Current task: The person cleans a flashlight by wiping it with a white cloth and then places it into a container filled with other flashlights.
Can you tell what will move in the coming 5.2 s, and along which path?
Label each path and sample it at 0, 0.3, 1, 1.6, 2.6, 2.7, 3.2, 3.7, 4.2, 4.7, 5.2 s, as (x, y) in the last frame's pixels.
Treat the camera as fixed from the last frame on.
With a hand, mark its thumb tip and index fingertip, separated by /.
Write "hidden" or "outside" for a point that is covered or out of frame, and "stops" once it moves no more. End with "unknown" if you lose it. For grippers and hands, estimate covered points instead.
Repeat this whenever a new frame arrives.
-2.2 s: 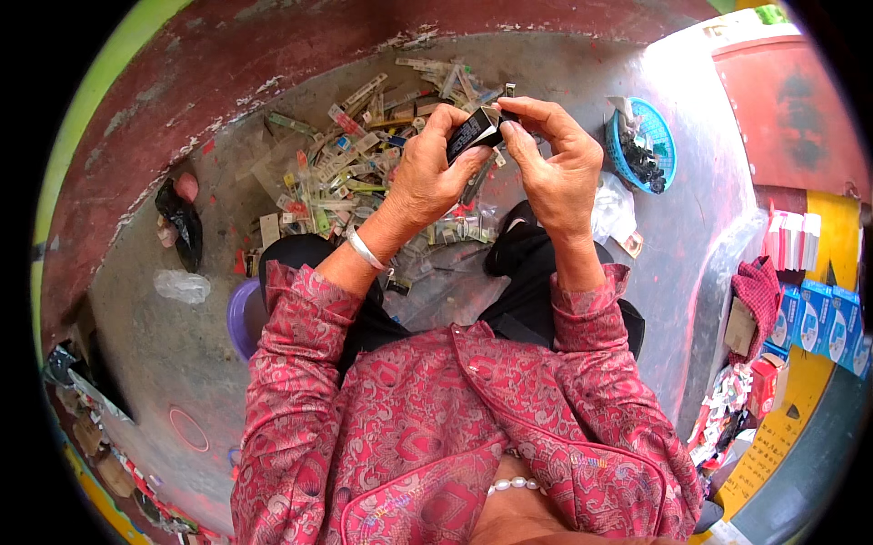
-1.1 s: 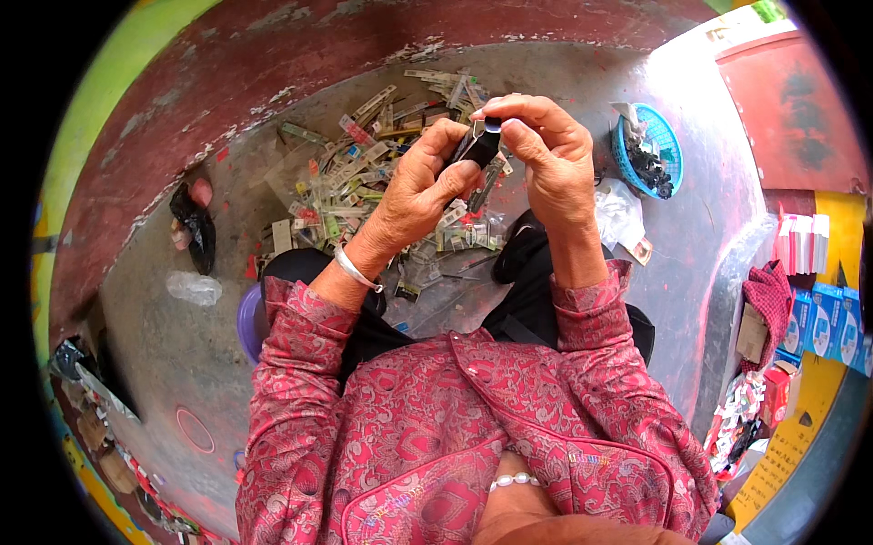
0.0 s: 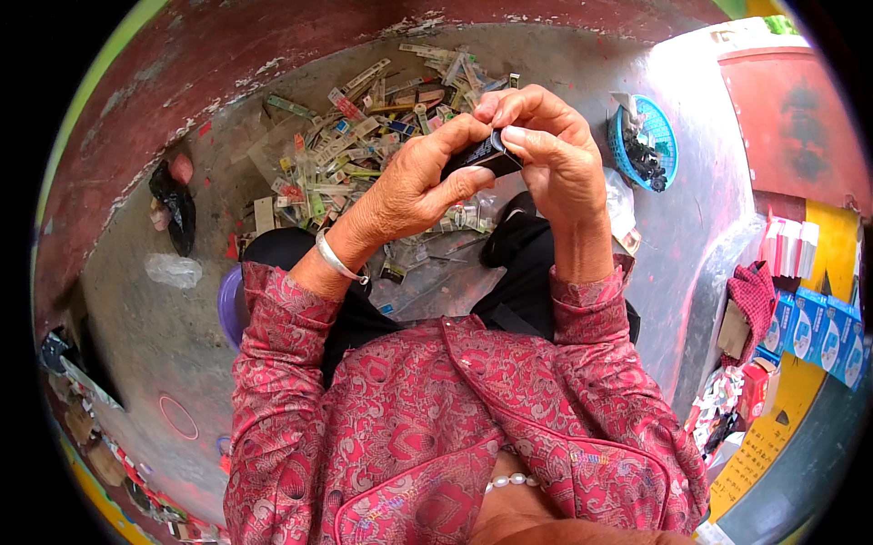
slim black rectangular box: (483, 155) (475, 134) (480, 142) (473, 147) (462, 130) (466, 129) (469, 135) (472, 142) (476, 145) stops
left hand: (484, 174)/(492, 146) (479, 156)/(478, 124) (480, 160)/(489, 138) (477, 164)/(487, 139) (466, 150)/(462, 113) (469, 152)/(466, 113) (470, 154)/(466, 118) (476, 157)/(480, 119) (480, 165)/(479, 136) stops
right hand: (512, 131)/(506, 120) (521, 122)/(512, 90) (506, 139)/(504, 105) (498, 141)/(498, 115) (488, 133)/(475, 89) (498, 122)/(477, 94) (506, 111)/(471, 92) (503, 113)/(478, 80) (500, 118)/(468, 86) (492, 127)/(459, 77) (523, 108)/(466, 61)

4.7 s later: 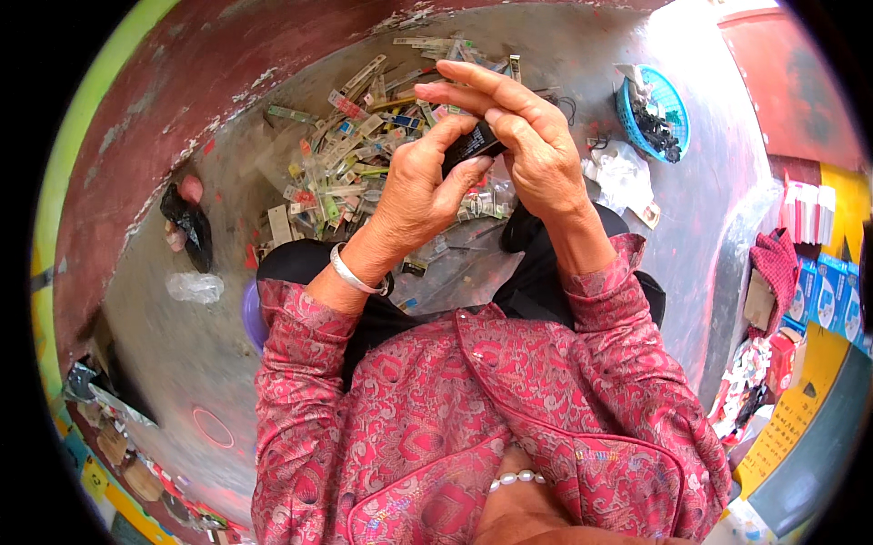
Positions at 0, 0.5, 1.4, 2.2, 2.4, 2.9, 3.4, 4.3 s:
slim black rectangular box: (472, 144) (476, 142) (477, 150) (449, 149) (433, 155) (441, 184) (426, 146) (421, 109)
left hand: (482, 161)/(481, 128) (484, 160)/(486, 126) (489, 169)/(492, 132) (458, 127)/(465, 100) (435, 128)/(446, 112) (426, 142)/(445, 120) (424, 107)/(442, 97) (356, 67)/(382, 44)
right hand: (491, 116)/(449, 69) (518, 95)/(454, 51) (487, 106)/(445, 65) (465, 123)/(448, 90) (449, 118)/(426, 88) (445, 127)/(430, 115) (493, 78)/(480, 53) (454, 129)/(433, 131)

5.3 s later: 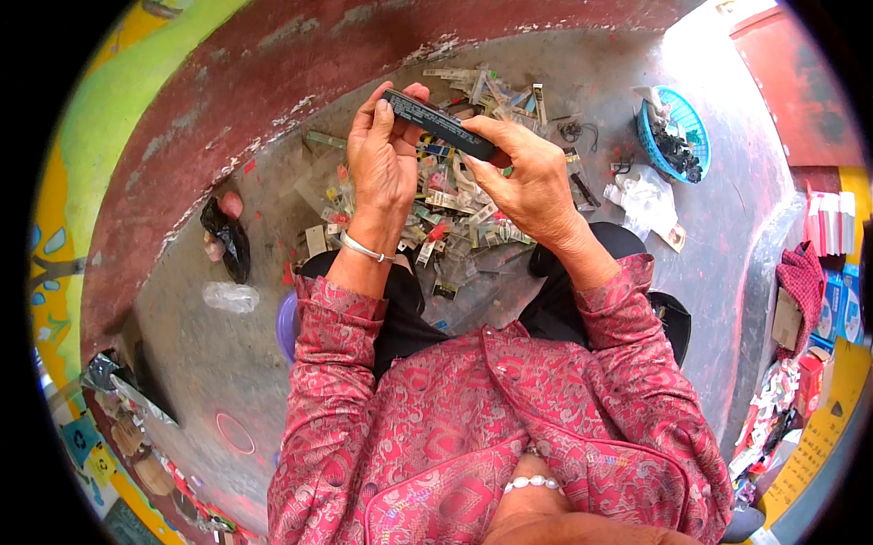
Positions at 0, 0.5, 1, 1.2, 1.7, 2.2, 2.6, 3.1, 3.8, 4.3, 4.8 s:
slim black rectangular box: (438, 124) (436, 125) (429, 128) (427, 124) (424, 109) (384, 105) (373, 119) (391, 112) (474, 162) (460, 144) (412, 101)
white cloth: hidden hidden (467, 185) (467, 185) (467, 185) (467, 185) (467, 185) (454, 181) (475, 74) (443, 98) (493, 102)
left hand: (382, 101)/(388, 84) (400, 99)/(406, 77) (420, 134)/(408, 87) (411, 124)/(401, 80) (404, 111)/(382, 84) (382, 103)/(356, 85) (378, 116)/(341, 99) (406, 112)/(350, 84) (484, 175)/(467, 101) (466, 139)/(438, 82) (417, 100)/(372, 80)
right hand: (472, 158)/(471, 121) (467, 167)/(451, 136) (444, 177)/(452, 150) (452, 167)/(464, 147) (485, 155)/(500, 129) (662, 110)/(649, 136) (492, 187)/(492, 180) (465, 187)/(469, 180) (476, 75)/(491, 73) (451, 116)/(459, 98) (462, 124)/(500, 101)

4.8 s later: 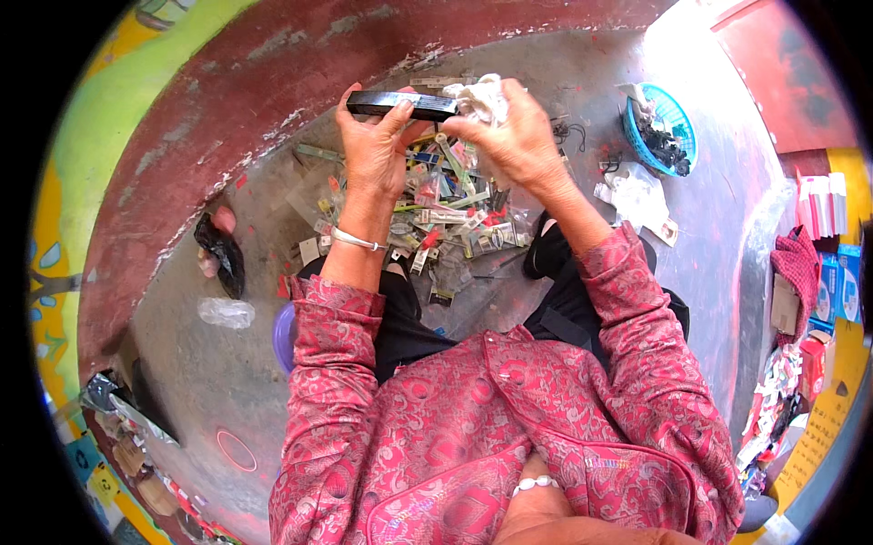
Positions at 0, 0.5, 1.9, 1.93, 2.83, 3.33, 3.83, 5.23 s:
slim black rectangular box: (401, 105) (446, 125) (455, 141) (451, 143) (437, 119) (453, 114) (440, 124) (438, 106)
white cloth: (480, 102) (510, 110) (471, 91) (457, 95) (422, 171) (420, 158) (487, 132) (407, 150)
left hand: (406, 103)/(362, 87) (373, 91)/(404, 102) (437, 114)/(466, 124) (430, 111)/(462, 124) (422, 114)/(447, 105) (434, 130)/(452, 124) (425, 117)/(440, 113) (418, 121)/(440, 117)
right hand: (451, 124)/(487, 101) (504, 114)/(495, 95) (464, 109)/(475, 92) (458, 117)/(466, 98) (423, 176)/(430, 165) (421, 159)/(430, 144) (462, 118)/(460, 125) (398, 182)/(408, 159)

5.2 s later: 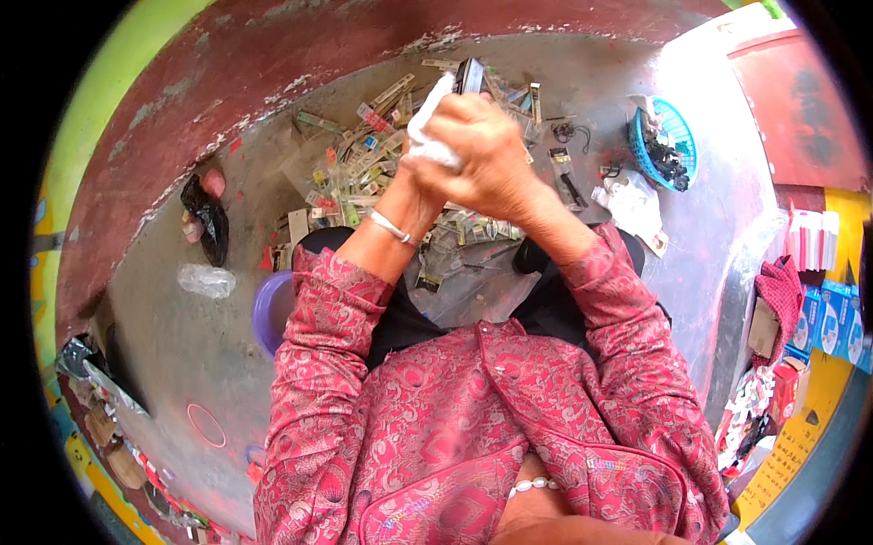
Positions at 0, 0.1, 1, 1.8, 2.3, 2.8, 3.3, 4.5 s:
slim black rectangular box: (467, 87) (469, 101) (492, 108) (489, 119) (483, 139) (470, 113) (449, 107) (486, 140)
white cloth: (431, 125) (422, 161) (551, 81) (566, 89) (542, 86) (562, 98) (497, 201) (549, 90)
left hand: (444, 99)/(467, 98) (440, 99)/(466, 100) (469, 95)/(504, 93) (482, 100)/(505, 85) (465, 95)/(495, 102) (461, 93)/(488, 98) (444, 95)/(465, 92) (479, 114)/(506, 126)
right hand: (422, 156)/(434, 134) (411, 184)/(424, 167) (540, 58)/(534, 61) (571, 49)/(561, 71) (498, 95)/(510, 90) (579, 53)/(561, 73) (472, 147)/(477, 156) (535, 112)/(534, 86)

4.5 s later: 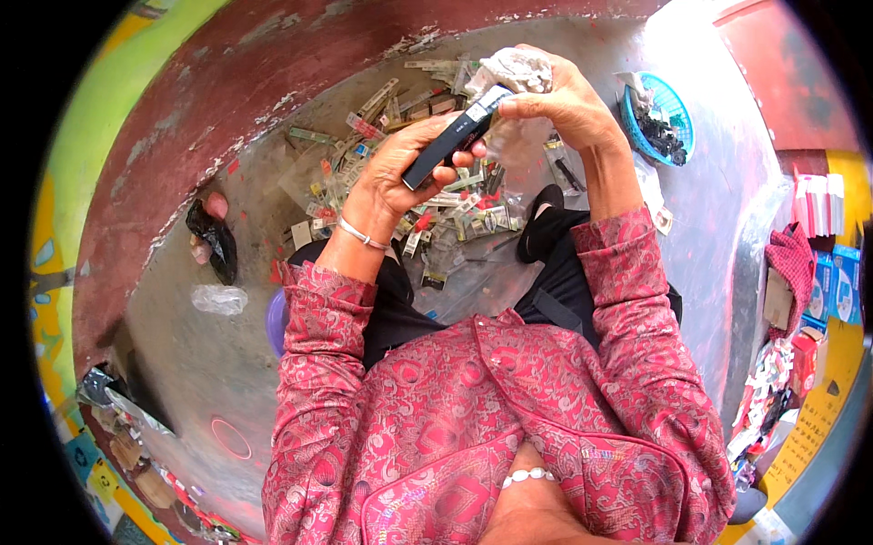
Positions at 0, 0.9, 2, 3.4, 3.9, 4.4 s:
slim black rectangular box: (456, 138) (423, 88) (414, 104) (410, 72) (449, 57) (538, 22)
white cloth: (510, 79) (492, 123) (490, 81) (431, 89) (431, 105) (458, 134)
left hand: (447, 113)/(476, 121) (429, 93)/(422, 62) (400, 91)/(424, 77) (406, 82)/(407, 74) (412, 87)/(409, 74) (453, 122)/(452, 111)
right hand: (498, 104)/(496, 78) (477, 73)/(474, 70) (503, 43)/(485, 64) (445, 114)/(458, 108) (461, 102)/(474, 102) (534, 58)/(531, 64)

